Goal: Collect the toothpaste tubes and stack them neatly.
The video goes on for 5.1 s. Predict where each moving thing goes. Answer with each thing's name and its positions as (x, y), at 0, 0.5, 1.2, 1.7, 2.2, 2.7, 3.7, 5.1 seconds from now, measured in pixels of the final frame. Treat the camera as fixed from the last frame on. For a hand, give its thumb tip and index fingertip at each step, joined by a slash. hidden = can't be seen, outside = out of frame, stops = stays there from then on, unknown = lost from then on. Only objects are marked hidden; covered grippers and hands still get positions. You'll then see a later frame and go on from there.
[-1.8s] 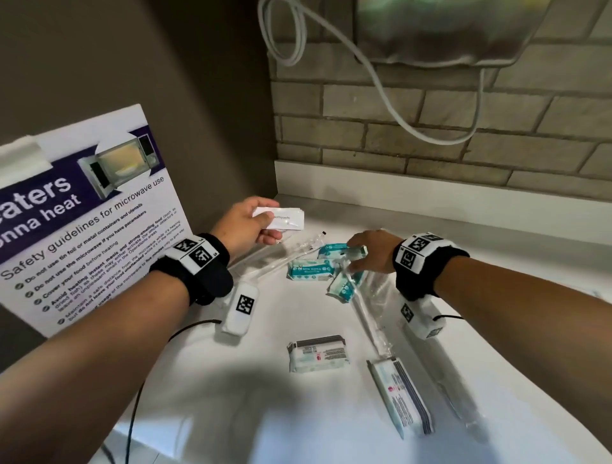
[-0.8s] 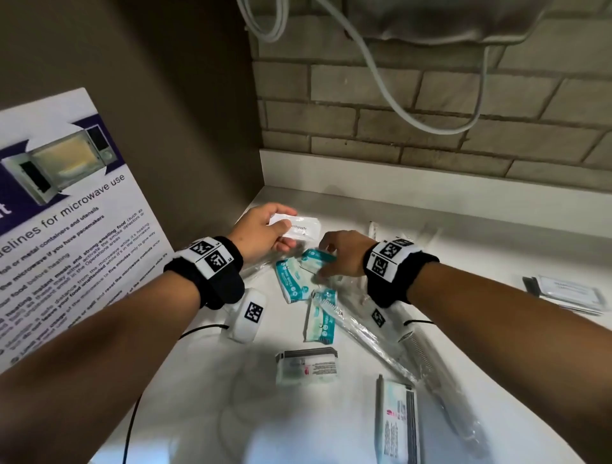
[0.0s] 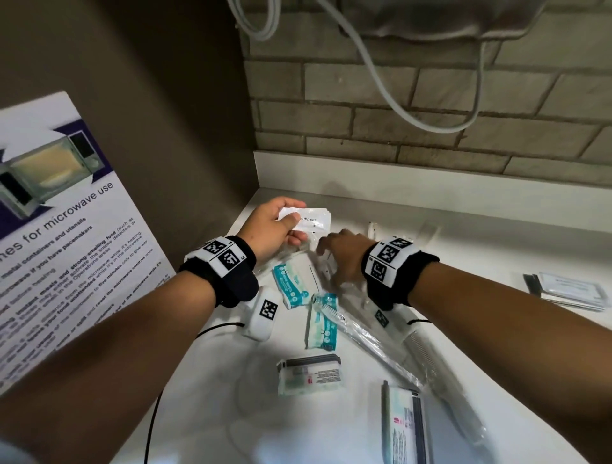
white toothpaste sachet stack: (306, 220) (306, 215) (308, 223) (296, 216) (394, 251) (551, 371) (578, 407) (585, 383)
single white toothpaste sachet: (322, 271) (318, 259) (337, 264) (328, 255) (416, 293) (611, 441) hidden hidden
left hand: (296, 215)/(306, 209) (295, 214)/(302, 207) (300, 219)/(307, 212) (287, 212)/(298, 205) (427, 259)/(414, 246) (597, 412)/(591, 367) (607, 434)/(584, 418) (609, 396)/(596, 369)
right hand: (332, 286)/(320, 251) (337, 275)/(331, 261) (337, 265)/(327, 250) (338, 253)/(336, 236) (414, 282)/(445, 263) (611, 420)/(598, 389) outside outside

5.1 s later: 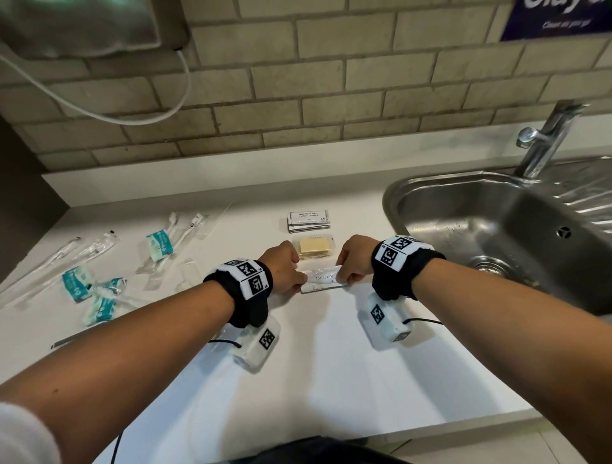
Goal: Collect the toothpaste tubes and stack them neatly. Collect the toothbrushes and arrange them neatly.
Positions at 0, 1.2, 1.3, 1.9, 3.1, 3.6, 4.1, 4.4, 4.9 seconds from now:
teal packet: (159, 244) (159, 244) (159, 244) (159, 244) (159, 244) (159, 244) (133, 239) (92, 255) (123, 259)
wrapped white toothbrush: (180, 244) (180, 244) (180, 244) (180, 244) (180, 244) (180, 244) (180, 244) (170, 260) (180, 258)
left hand: (307, 278)/(297, 263) (299, 268)/(289, 255) (300, 268)/(289, 254) (302, 280)/(296, 260) (281, 260)/(278, 253) (144, 247)/(162, 229) (125, 252)/(137, 227) (78, 269)/(100, 242) (95, 268)/(138, 242)
right hand: (343, 279)/(344, 275) (334, 271)/(340, 273) (334, 271)/(340, 272) (340, 277)/(341, 272) (306, 263)/(325, 254) (189, 242)/(192, 226) (162, 234)/(175, 232) (149, 248)/(165, 233) (156, 242)/(177, 206)

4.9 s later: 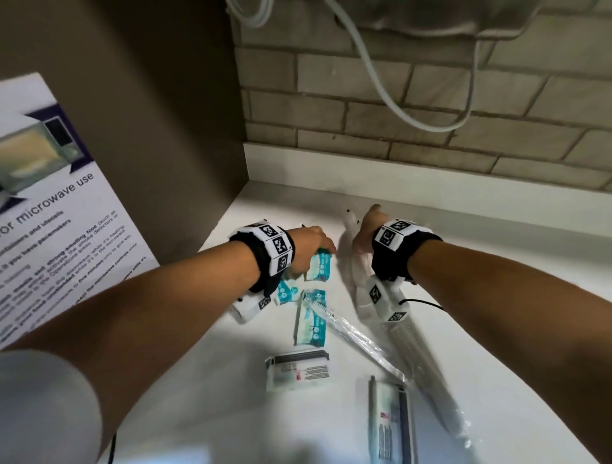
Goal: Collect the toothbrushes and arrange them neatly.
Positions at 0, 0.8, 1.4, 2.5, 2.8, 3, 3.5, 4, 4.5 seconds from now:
white packet with grey stripe: (391, 421) (391, 421) (391, 421) (391, 421) (391, 421) (391, 421) (391, 421) (391, 421) (382, 430)
wrapped white toothbrush: (358, 340) (358, 340) (346, 343) (529, 293) (542, 321) (565, 332) stops
wrapped white toothbrush: hidden (283, 241) (254, 237) (486, 296) (516, 322) (541, 335) (533, 329) stops
wrapped white toothbrush: hidden hidden (242, 232) (468, 250) (470, 255) (477, 258) (477, 266) (451, 270) (415, 382)
wrapped white toothbrush: (352, 244) (315, 292) (325, 313) (503, 286) (509, 284) (519, 299) (524, 306) stops
wrapped white toothbrush: (363, 277) (326, 285) (331, 303) (486, 275) (486, 280) (491, 310) (494, 307) (500, 292) (500, 292)
comb in clear wrapper: (430, 381) (430, 381) (430, 381) (430, 381) (430, 381) (430, 381) (430, 381) (439, 384) (407, 342)
left hand: (294, 268)/(334, 249) (263, 244)/(258, 248) (238, 263)/(235, 248) (461, 288)/(428, 268) (477, 296)/(440, 298) (449, 281)/(450, 307) (438, 290)/(446, 305) (428, 288)/(399, 295) (419, 423)/(372, 396)
right hand: (351, 255)/(376, 218) (336, 307)/(340, 304) (336, 348)/(342, 331) (463, 294)/(479, 294) (467, 287)/(473, 286) (481, 290)/(477, 287) (496, 287)/(493, 280) (427, 372)/(464, 368) (421, 388)/(425, 378)

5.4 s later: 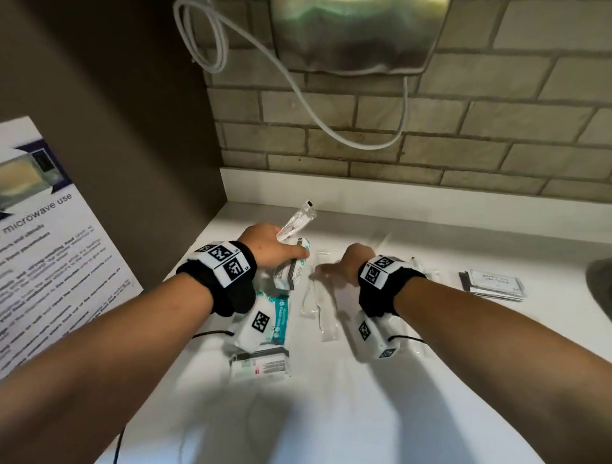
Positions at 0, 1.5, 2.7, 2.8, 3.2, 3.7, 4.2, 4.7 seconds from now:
white packet with grey stripe: (291, 268) hidden (261, 258) stops
wrapped white toothbrush: hidden hidden (449, 314) (444, 316) (435, 324) (431, 289) stops
wrapped white toothbrush: (295, 224) (303, 214) (377, 272) stops
wrapped white toothbrush: hidden hidden (451, 288) (449, 290) (450, 299) (459, 300) (466, 300) (464, 299)
left hand: (309, 251)/(290, 255) (299, 224)/(293, 233) (437, 339)/(434, 298) (431, 339)/(427, 298) (415, 328)/(428, 302) (440, 349)/(425, 318) (451, 352)/(433, 322) (451, 351)/(431, 325)
right hand: (312, 273)/(342, 280) (356, 279)/(351, 260) (459, 335)/(444, 311) (458, 341)/(446, 316) (457, 333)/(447, 322) (461, 365)/(456, 333) (467, 364)/(465, 338) (468, 365)/(464, 335)

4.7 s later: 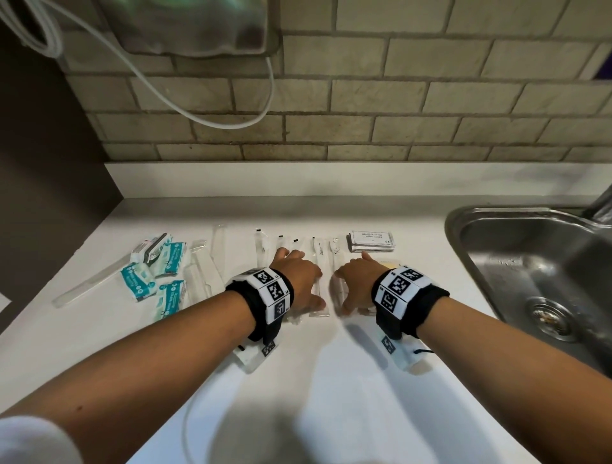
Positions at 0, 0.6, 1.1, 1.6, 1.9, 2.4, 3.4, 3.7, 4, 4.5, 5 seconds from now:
wrapped white toothbrush: (296, 247) (296, 278) (298, 276) (294, 269) (293, 248) (293, 250) (295, 252) (291, 250) (291, 250) (291, 250) hidden
wrapped white toothbrush: (281, 242) (281, 247) (280, 247) (280, 253) (278, 253) (278, 253) (275, 256) (274, 254) (276, 259) (273, 259) hidden
wrapped white toothbrush: (260, 247) (260, 247) (260, 247) (260, 247) (257, 252) (256, 263) (256, 247) (257, 253) (259, 265) (255, 266) hidden
wrapped white toothbrush: (319, 263) (317, 252) stops
left hand: (327, 301)/(316, 283) (297, 308)/(298, 277) (301, 308)/(294, 286) (289, 293)/(289, 271) (265, 288)/(267, 266) (256, 295)/(263, 274) (289, 306)/(280, 283) (274, 293)/(269, 261) (265, 303)/(260, 275) (267, 302)/(260, 274) (168, 254)/(172, 243)
right hand: (342, 309)/(344, 286) (314, 311)/(319, 288) (317, 313)/(321, 297) (299, 299)/(306, 277) (270, 308)/(276, 279) (271, 309)/(279, 286) (293, 311)/(296, 282) (277, 310)/(277, 268) (274, 315)/(283, 281) (277, 315)/(283, 285) (215, 279)/(229, 258)

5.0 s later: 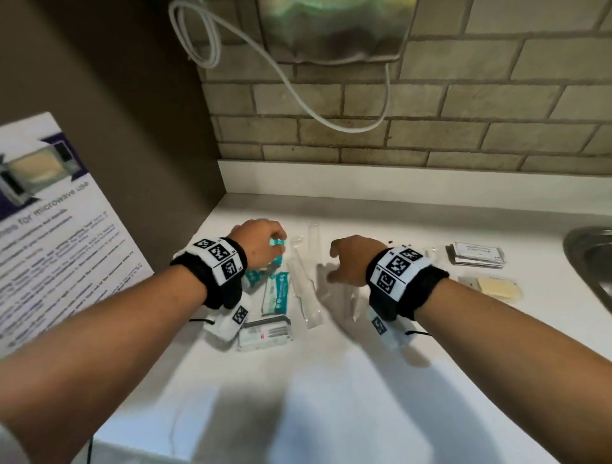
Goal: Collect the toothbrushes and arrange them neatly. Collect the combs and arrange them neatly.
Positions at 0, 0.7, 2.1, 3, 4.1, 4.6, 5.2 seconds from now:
teal packet: (276, 253) (276, 253) hidden (263, 242) (259, 233) (232, 227) (232, 227)
white packet with grey stripe: (264, 333) (264, 333) (264, 333) (257, 312) hidden hidden hidden
white packet with grey stripe: (257, 240) (257, 240) (257, 240) (250, 237) hidden (216, 224) (216, 224)
comb in clear wrapper: (305, 292) (305, 292) (305, 292) (305, 292) (264, 282) (260, 278) (294, 262)
comb in clear wrapper: (306, 260) (297, 267) (321, 278) (299, 264) (295, 256) (296, 258) (316, 274)
comb in clear wrapper: (315, 244) (315, 244) (342, 287) (329, 281) (329, 284) (323, 278) (345, 273)
left hand: (285, 247)/(286, 237) (226, 266)/(214, 259) (310, 258)/(312, 247) (269, 319)/(292, 265) (262, 251)/(265, 246) (277, 282)/(267, 266) (301, 287)/(307, 273)
right hand: (327, 275)/(336, 257) (302, 289)/(308, 270) (321, 269)/(330, 269) (302, 269)/(316, 271) (299, 269)/(310, 267) (295, 258)/(306, 258) (319, 258)/(334, 238)

